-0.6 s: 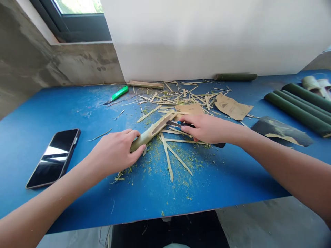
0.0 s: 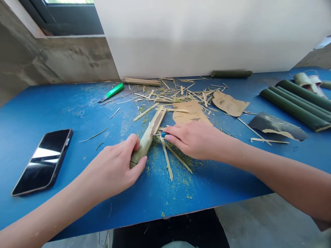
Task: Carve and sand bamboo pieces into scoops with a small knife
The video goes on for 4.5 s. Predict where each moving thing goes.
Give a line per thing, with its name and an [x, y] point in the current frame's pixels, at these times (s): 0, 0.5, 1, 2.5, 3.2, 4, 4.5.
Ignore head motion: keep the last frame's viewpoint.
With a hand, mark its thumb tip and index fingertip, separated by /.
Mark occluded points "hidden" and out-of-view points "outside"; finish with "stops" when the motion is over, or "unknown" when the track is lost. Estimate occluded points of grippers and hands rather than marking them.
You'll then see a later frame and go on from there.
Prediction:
pale carved bamboo piece: [147, 138] [151, 141] [153, 139] [148, 141] [148, 138] [147, 149] [147, 149]
blue and black utility knife: [175, 138] [177, 141] [180, 142] [166, 139] [166, 136] [171, 143] [177, 116]
left hand: [144, 155]/[134, 155] [148, 159]/[142, 165] [162, 186]/[154, 191] [163, 185]/[148, 189] [160, 186]/[147, 194] [161, 202]/[151, 213] [160, 205]/[148, 210]
right hand: [165, 137]/[164, 136] [170, 139]/[172, 143] [173, 140]/[176, 145] [162, 142]/[165, 136] [162, 131]/[170, 127] [161, 149]/[173, 145] [169, 117]/[178, 115]

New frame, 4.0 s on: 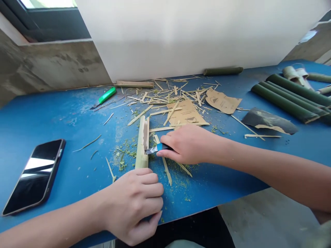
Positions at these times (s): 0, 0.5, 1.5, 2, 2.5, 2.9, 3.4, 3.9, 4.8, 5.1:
blue and black utility knife: [167, 146] [172, 118] [164, 142] [176, 91] [162, 128] [156, 126] [166, 98] [160, 133] [164, 121] [164, 128]
left hand: [160, 209]/[149, 221] [159, 211]/[146, 219] [159, 220]/[145, 219] [155, 216]/[143, 218] [163, 204]/[152, 208] [166, 206]/[152, 207] [166, 207]/[150, 208] [169, 210]/[148, 212] [167, 204]/[148, 209] [168, 206]/[147, 209]
right hand: [157, 154]/[169, 147] [163, 119]/[172, 116] [153, 150]/[163, 143] [164, 90]/[175, 90] [151, 131]/[163, 129] [147, 133]/[159, 126] [154, 102]/[167, 100] [152, 141]/[164, 133] [157, 128]/[167, 121] [157, 136]/[168, 128]

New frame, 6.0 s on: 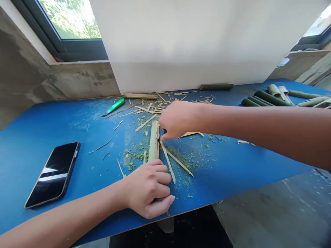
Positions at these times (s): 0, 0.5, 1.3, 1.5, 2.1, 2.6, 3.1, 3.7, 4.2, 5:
pale carved bamboo piece: [154, 150] [153, 151] [154, 152] [153, 152] [152, 153] [153, 152] [146, 142] [149, 141] [154, 128] [148, 114]
blue and black utility knife: [165, 132] [166, 129] [176, 126] [168, 128] [165, 125] [181, 96] [185, 98] [174, 120] [179, 118] [168, 121]
left hand: [175, 198]/[155, 202] [175, 198]/[155, 203] [173, 199]/[153, 203] [172, 199]/[154, 203] [172, 199]/[154, 204] [172, 196]/[154, 202] [154, 182]/[148, 181] [159, 172]/[157, 170] [130, 127]/[125, 113] [169, 62]/[163, 64]
right hand: [160, 141]/[170, 133] [163, 138]/[171, 128] [163, 126]/[169, 129] [156, 134]/[163, 134] [158, 128]/[161, 133] [172, 102]/[174, 102] [181, 103]/[182, 99] [170, 123]/[169, 121] [175, 120]/[173, 117] [171, 120]/[164, 119]

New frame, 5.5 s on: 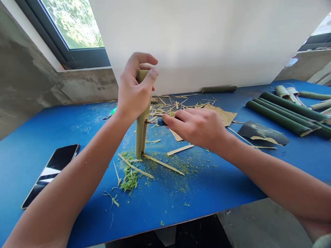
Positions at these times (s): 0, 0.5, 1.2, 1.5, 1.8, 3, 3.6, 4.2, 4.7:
pale carved bamboo piece: [142, 118] [142, 118] [141, 117] [143, 113] [143, 111] [140, 112] [141, 111] [145, 109] [130, 106]
blue and black utility knife: [168, 121] [167, 119] [165, 125] [167, 124] [164, 124] [161, 126] [162, 125] [167, 138] [166, 137]
left hand: [164, 66]/[155, 65] [157, 70]/[154, 68] [160, 64]/[152, 69] [155, 55]/[146, 57] [153, 53]/[147, 63] [140, 63]/[141, 59] [140, 64]/[137, 55] [155, 54]/[150, 63] [115, 54]/[113, 59]
right hand: [171, 122]/[163, 119] [170, 120]/[161, 116] [162, 127]/[163, 123] [163, 125]/[164, 121] [161, 128]/[164, 125] [158, 128]/[159, 124] [160, 127]/[161, 125] [159, 138]/[163, 136] [158, 140]/[163, 136]

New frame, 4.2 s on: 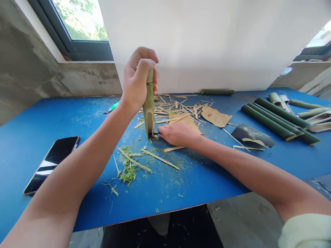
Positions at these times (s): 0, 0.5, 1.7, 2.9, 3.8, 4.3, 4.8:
pale carved bamboo piece: [149, 105] [133, 102] [120, 111] [159, 102] [135, 146] stops
blue and black utility knife: [165, 135] [165, 134] [178, 114] [179, 112] [164, 134] [158, 134] [159, 138]
left hand: [163, 55]/[157, 63] [122, 51]/[120, 55] [100, 113]/[73, 108] [174, 48]/[169, 72] [157, 116]/[157, 121] [159, 117]/[157, 120] [156, 123]/[159, 120]
right hand: [158, 135]/[162, 133] [157, 136]/[161, 133] [175, 115]/[176, 113] [173, 111]/[172, 110] [161, 135]/[162, 132] [162, 134]/[156, 135] [155, 140]/[156, 136]

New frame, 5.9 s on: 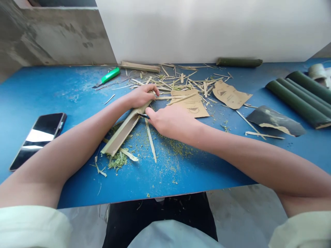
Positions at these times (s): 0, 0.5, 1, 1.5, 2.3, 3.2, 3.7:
right hand: [151, 118]/[151, 115] [150, 118]/[151, 114] [149, 120]/[152, 116] [149, 121]/[153, 116] [156, 121]/[160, 120] [148, 121]/[153, 115] [148, 120]/[153, 115]

